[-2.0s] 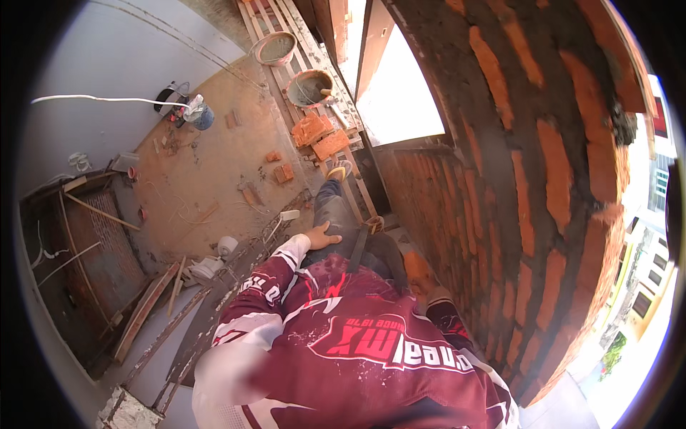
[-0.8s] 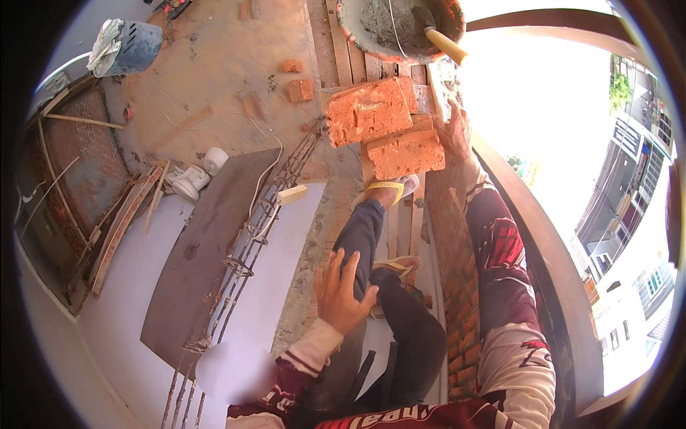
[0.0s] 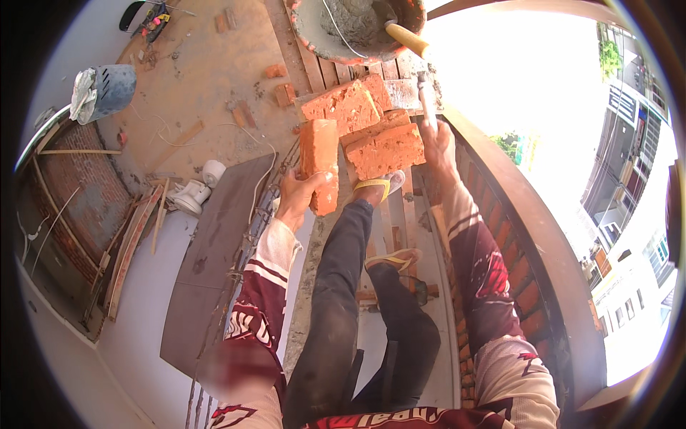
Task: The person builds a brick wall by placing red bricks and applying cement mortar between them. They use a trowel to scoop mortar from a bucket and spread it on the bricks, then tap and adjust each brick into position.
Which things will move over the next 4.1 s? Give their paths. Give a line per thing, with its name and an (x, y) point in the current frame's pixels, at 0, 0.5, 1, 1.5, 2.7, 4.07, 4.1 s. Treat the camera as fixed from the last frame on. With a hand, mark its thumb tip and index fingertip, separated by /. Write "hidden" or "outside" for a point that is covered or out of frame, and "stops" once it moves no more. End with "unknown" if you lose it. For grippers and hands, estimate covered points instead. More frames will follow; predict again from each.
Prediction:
red brick: (319, 163) (350, 158) (349, 129) (339, 118) (319, 125) (319, 177) (320, 172)
broken red brick piece: hidden hidden hidden hidden (356, 122) (365, 145) (369, 149)
hammer with pale handle: (427, 102) (419, 205) (432, 193) (428, 192) (392, 154) (422, 169) (422, 169)
left hand: (327, 175)/(319, 165) (358, 193)/(317, 162) (379, 146)/(323, 142) (323, 114)/(288, 117) (307, 122)/(309, 132) (309, 178)/(318, 182) (309, 169)/(317, 176)
right hand: (425, 123)/(430, 123) (410, 230)/(412, 235) (418, 222)/(419, 222) (419, 223)/(423, 221) (395, 188)/(400, 182) (371, 160)/(374, 114) (372, 166)/(386, 121)

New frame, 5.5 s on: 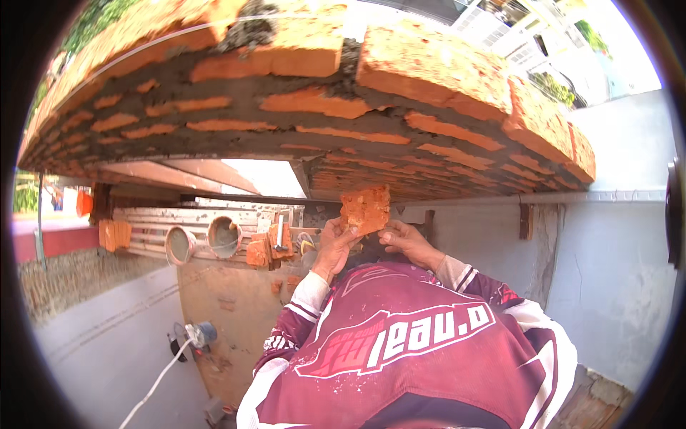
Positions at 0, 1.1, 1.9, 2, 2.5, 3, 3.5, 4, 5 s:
red brick: (257, 253) (257, 253) (257, 253) (257, 253) (257, 253) (261, 258) (291, 282) (306, 241) (591, 251)
broken red brick piece: (366, 209) (558, 222) (435, 223) (429, 221) (324, 222) (270, 231) (258, 247) (258, 247) hidden
left hand: (356, 229)/(348, 217) (497, 226)/(500, 217) (332, 285)/(324, 292) (331, 287)/(323, 294) (290, 259)/(272, 264) (273, 257)/(251, 256) (294, 284)/(296, 281) (293, 255)/(309, 232) (584, 265)/(606, 213)
right hand: (386, 232)/(385, 221) (564, 244)/(560, 222) (444, 222)/(445, 213) (436, 222)/(437, 211) (332, 222)/(332, 212) (275, 230)/(277, 221) (292, 243)/(294, 234) (312, 234)/(312, 225) (578, 280)/(579, 247)

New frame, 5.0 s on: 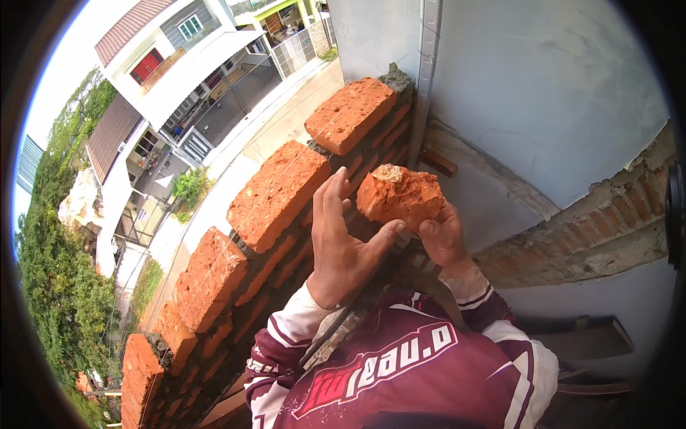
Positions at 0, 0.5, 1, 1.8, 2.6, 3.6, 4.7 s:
red brick: (400, 197) (354, 26) (387, 64) (394, 78) stops
left hand: (397, 225)/(356, 178) (367, 44)/(316, 16) (390, 60)/(356, 64) (402, 79)/(364, 79) (395, 85)/(361, 83) (390, 88)/(359, 84) (396, 225)/(384, 199)
right hand: (421, 225)/(410, 190) (349, 95)/(380, 51) (443, 216)/(445, 210) (448, 245)/(450, 241) (445, 247)/(447, 244) (445, 250)/(447, 246) (409, 137)/(413, 120)

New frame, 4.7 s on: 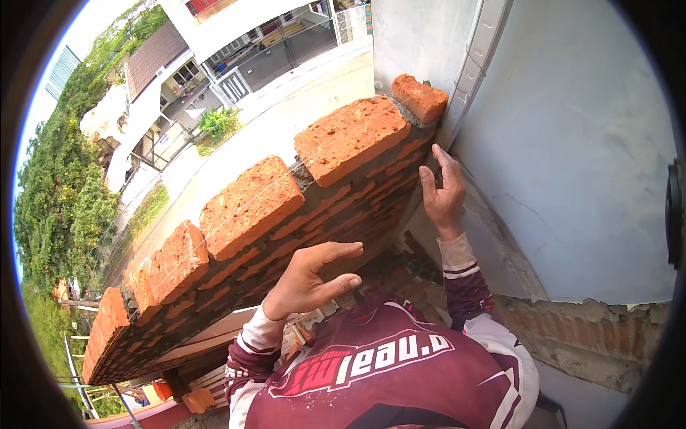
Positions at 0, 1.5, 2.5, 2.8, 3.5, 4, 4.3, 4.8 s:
trowel with wooden handle: hidden hidden (266, 356) (266, 356) (260, 348) (263, 344) (260, 361) (247, 378)
orange mortar bucket: hidden (268, 364) (268, 364) (268, 364) (272, 361) (258, 365) (254, 382) (238, 384)
left hand: (356, 283)/(356, 247) (333, 344)/(347, 341) (331, 350)/(339, 355) (312, 348)/(317, 349) (277, 359)/(288, 354) (262, 371)/(266, 371) (263, 388)/(262, 388) (250, 401)/(242, 397)
right hand: (420, 172)/(434, 153) (394, 292)/(397, 287) (306, 325)/(307, 318) (275, 343)/(270, 339) (268, 342)/(268, 336) (277, 343)/(280, 341) (267, 356)/(263, 352) (250, 378)/(251, 373)

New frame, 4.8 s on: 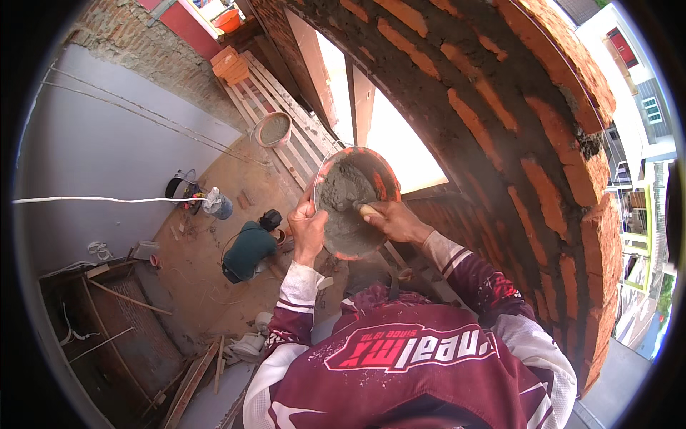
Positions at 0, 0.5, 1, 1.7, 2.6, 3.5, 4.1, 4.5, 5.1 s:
trowel with wooden handle: (362, 209) (412, 182) (427, 228) (451, 291) (431, 268) (443, 266) (502, 289) (645, 287) (659, 270)
orange mortar bucket: (355, 202) (391, 198) (421, 206) (456, 258) (440, 239) (456, 233) (483, 247) (472, 247) (450, 242)
left hand: (320, 213)/(324, 201) (350, 194)/(356, 182) (388, 200)/(394, 168) (424, 252)/(426, 255) (405, 225)/(391, 230) (420, 218)/(419, 217) (436, 241)/(434, 240) (427, 243)/(433, 230) (412, 235)/(420, 212)
right hand: (366, 218)/(366, 209) (424, 208)/(429, 203) (432, 241)/(437, 239) (454, 296)/(453, 290) (437, 277)/(435, 273) (447, 275)/(447, 276) (516, 306)/(506, 305) (647, 307)/(629, 304) (626, 308)/(636, 297)

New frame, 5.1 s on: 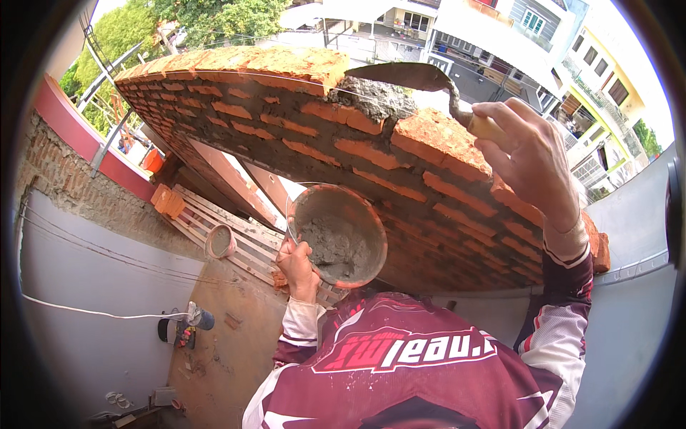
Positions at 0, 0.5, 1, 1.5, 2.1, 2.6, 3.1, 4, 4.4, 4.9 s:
trowel with wooden handle: (429, 84) (343, 233) (346, 197) (352, 206) (330, 247) (360, 240) (333, 254) (338, 250) (354, 246) (343, 243)
orange mortar bucket: (337, 236) (331, 222) (342, 230) (342, 224) (323, 229) (337, 235) (322, 240) (325, 238) (329, 230) (332, 230)
left hand: (307, 246)/(303, 228) (300, 231)/(297, 234) (306, 229)/(308, 221) (313, 221)/(308, 224) (294, 232)/(293, 209) (312, 226)/(304, 234) (288, 240)/(279, 245) (294, 242)/(294, 232) (301, 233)/(305, 231) (304, 237)/(304, 237)
right hand: (477, 145)/(475, 127) (369, 242)/(371, 236) (362, 215)/(368, 214) (365, 217)/(370, 214) (357, 257)/(358, 251) (364, 246)/(371, 245) (350, 259)/(354, 254) (364, 255)/(365, 247) (361, 246)/(370, 242) (375, 256)/(374, 242)

